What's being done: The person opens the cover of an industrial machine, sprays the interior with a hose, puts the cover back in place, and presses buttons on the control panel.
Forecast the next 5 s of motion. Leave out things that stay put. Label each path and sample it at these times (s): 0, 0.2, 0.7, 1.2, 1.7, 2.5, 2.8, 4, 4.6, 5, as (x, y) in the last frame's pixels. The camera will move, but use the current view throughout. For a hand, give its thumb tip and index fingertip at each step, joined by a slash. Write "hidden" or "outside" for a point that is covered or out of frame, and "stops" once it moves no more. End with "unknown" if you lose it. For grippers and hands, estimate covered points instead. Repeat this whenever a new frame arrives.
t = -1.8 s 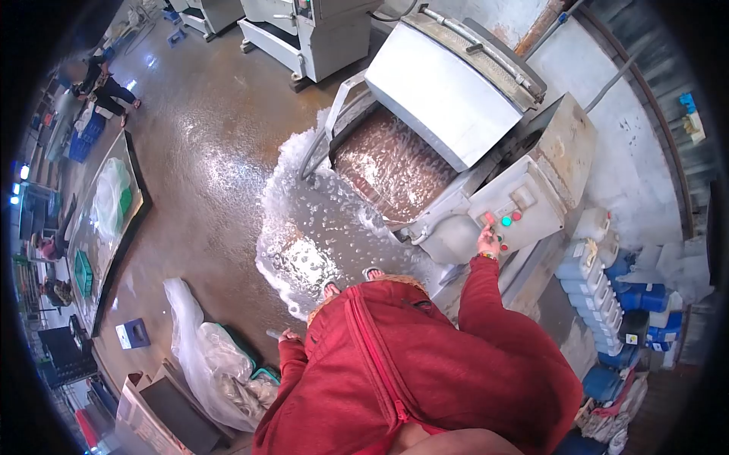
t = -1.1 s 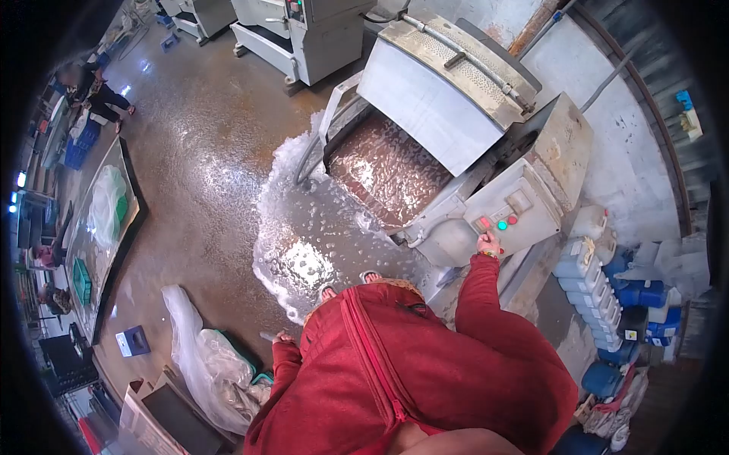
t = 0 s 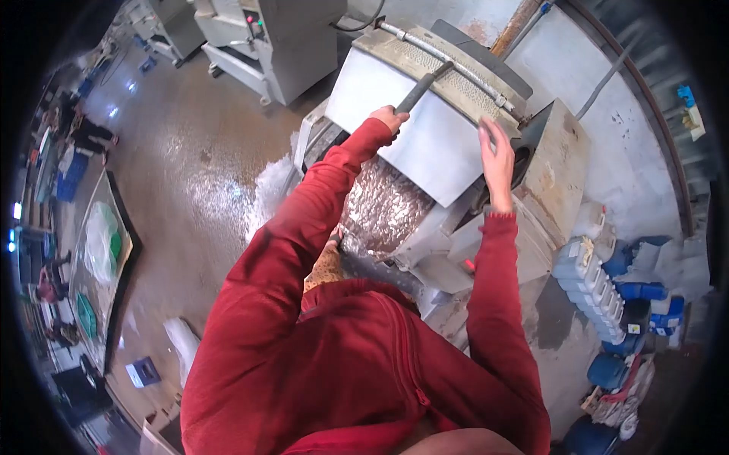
grey metal pipe: (417, 93) (421, 80) (435, 54) (493, 0) (555, 237) hidden hidden hidden hidden hidden
perforated beige machine cover: (440, 77) (440, 77) (440, 77) (440, 77) (455, 86) (434, 68) (432, 66) (437, 61) (454, 70) (454, 70)
grey hose with blue valve: (279, 207) (279, 207) (279, 207) (279, 207) (279, 207) (279, 207) (279, 207) (279, 207) (279, 207) (347, 112)
left hand: (408, 116)/(397, 123) (413, 101)/(403, 108) (437, 44)/(435, 45) (494, 10)/(499, 20) (529, 223)/(538, 222) (375, 31)/(354, 29) (370, 39)/(355, 41) (380, 32)/(376, 34) (317, 100)/(315, 99) (340, 124)/(339, 124)
right hand: (483, 133)/(487, 121) (463, 98)/(466, 90) (463, 110)/(474, 89) (455, 49)/(464, 55) (448, 49)/(449, 48) (452, 38)/(453, 43) (458, 42)/(456, 44) (419, 60)/(429, 39) (523, 67)/(536, 70) (607, 195)/(615, 202)

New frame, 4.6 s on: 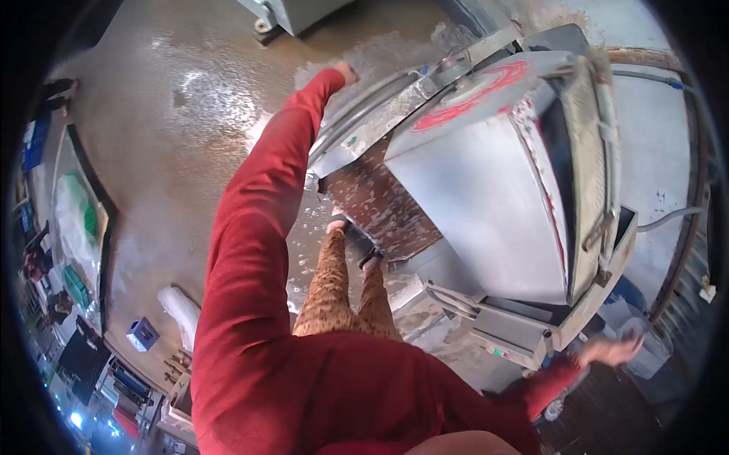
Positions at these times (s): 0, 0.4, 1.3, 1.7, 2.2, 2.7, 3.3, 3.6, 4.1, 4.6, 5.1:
grey hose with blue valve: (364, 105) (393, 89) (209, 263) (315, 454) (291, 454) (318, 421) (400, 451) (401, 451) (379, 429) (367, 395) (369, 394)
left hand: (356, 78)/(352, 71) (382, 109)/(377, 105) (235, 312)/(233, 316) (236, 369)/(236, 356) (417, 415)/(413, 404) (489, 313)/(490, 296) (484, 393)/(481, 370) (278, 382)/(279, 365) (315, 348)/(308, 346) (311, 362)/(303, 356) (311, 389)/(305, 371)
right hand: (635, 336)/(641, 331) (579, 424)/(583, 420) (381, 366)/(370, 344) (271, 416)/(276, 407) (223, 399)/(232, 388) (259, 407)/(268, 390) (312, 394)/(320, 391) (330, 405)/(330, 390) (324, 424)/(317, 393) (581, 333)/(567, 255) (568, 282)/(566, 259)

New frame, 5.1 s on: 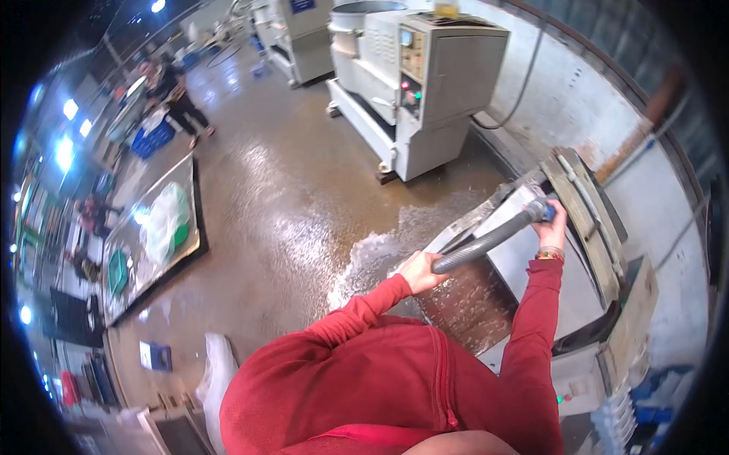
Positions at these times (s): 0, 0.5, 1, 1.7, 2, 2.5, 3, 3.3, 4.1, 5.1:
grey hose with blue valve: (487, 242) (474, 244) (474, 228) (475, 232) (473, 216) (465, 205) (462, 195) (461, 194) (465, 195) (465, 199)
left hand: (447, 275)/(443, 268) (433, 265)/(430, 257) (420, 255)/(417, 253) (424, 251)/(425, 246) (427, 237)/(424, 232) (417, 231)/(414, 226) (419, 225)/(411, 225) (418, 225)/(409, 224) (422, 225)/(413, 225) (422, 227)/(416, 225)
right hand: (551, 200)/(549, 198) (542, 209)/(543, 205) (533, 202)/(534, 201) (542, 211)/(539, 204) (543, 200)/(542, 197) (537, 195)/(538, 194) (537, 188)/(536, 190) (536, 189)/(535, 189) (539, 189)/(537, 191) (539, 192)/(540, 194)

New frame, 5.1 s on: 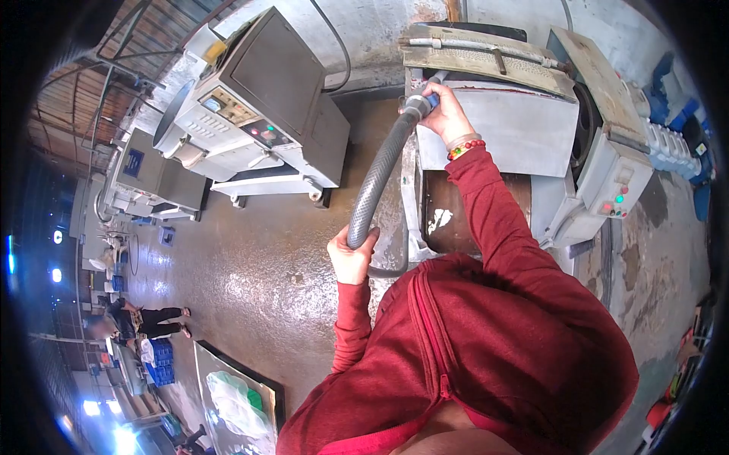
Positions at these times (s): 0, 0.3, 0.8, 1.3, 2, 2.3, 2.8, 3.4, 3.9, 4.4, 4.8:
grey hose with blue valve: (379, 169) (380, 169) (379, 169) (380, 170) (379, 171) (380, 173) (386, 172) (382, 172) (379, 171) (382, 170) (397, 176)
right hand: (425, 89)/(428, 89) (425, 89)/(428, 89) (423, 89)/(424, 87) (426, 87)/(425, 88) (421, 89)/(422, 89) (422, 91)/(423, 90) (430, 90)/(429, 89) (426, 90)/(427, 89) (422, 90)/(421, 89) (424, 91)/(425, 89) (441, 95)/(437, 92)

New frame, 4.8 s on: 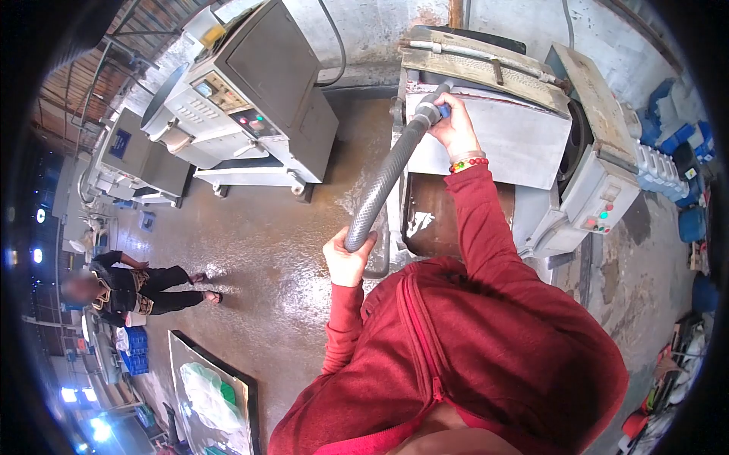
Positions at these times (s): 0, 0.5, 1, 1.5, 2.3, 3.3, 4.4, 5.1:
grey hose with blue valve: (387, 176) (399, 187) (402, 191) (406, 188) (441, 191) (407, 193) (331, 154) (329, 118)
left hand: (373, 236)/(368, 231) (386, 245)/(379, 244) (385, 249)/(379, 247) (382, 247)/(376, 245) (409, 245)/(403, 242) (389, 256)/(384, 252) (314, 205)/(310, 207) (304, 167)/(297, 172)
right hand: (439, 99)/(434, 96) (438, 105)/(432, 101) (434, 110)/(425, 107) (441, 111)/(433, 107) (489, 123)/(477, 116) (436, 112)/(424, 111) (393, 87)/(397, 88) (401, 75)/(403, 79)

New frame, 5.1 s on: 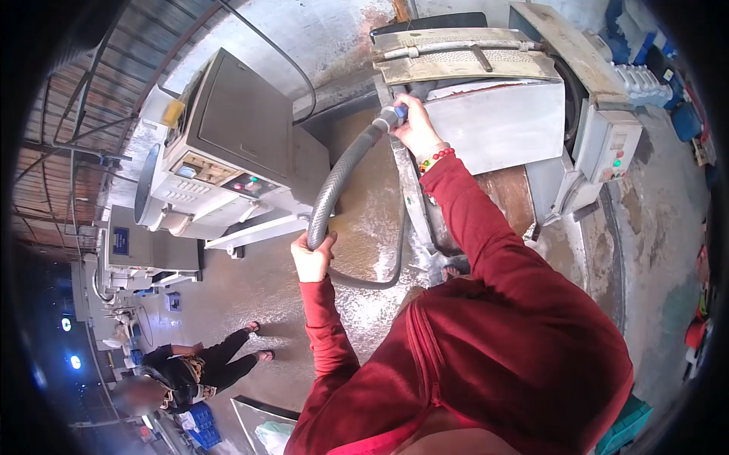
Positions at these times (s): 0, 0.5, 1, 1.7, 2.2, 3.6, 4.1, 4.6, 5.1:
grey hose with blue valve: (339, 173) (327, 166) (320, 164) (329, 163) (342, 179) (352, 188) (348, 193) (351, 192) (360, 192)
left hand: (333, 234)/(328, 241) (315, 224)/(310, 230) (302, 216)/(298, 221) (311, 216)/(306, 219) (321, 234)/(320, 230) (328, 238)/(326, 237) (327, 242)/(326, 241) (330, 242)/(328, 240) (336, 240)/(333, 238)
right hand: (396, 100)/(399, 102) (387, 98)/(390, 99) (382, 101)/(385, 103) (391, 100)/(395, 102) (390, 111)/(393, 108) (401, 114)/(403, 114) (394, 118)/(395, 115) (398, 118)/(399, 115) (413, 117)/(413, 111)

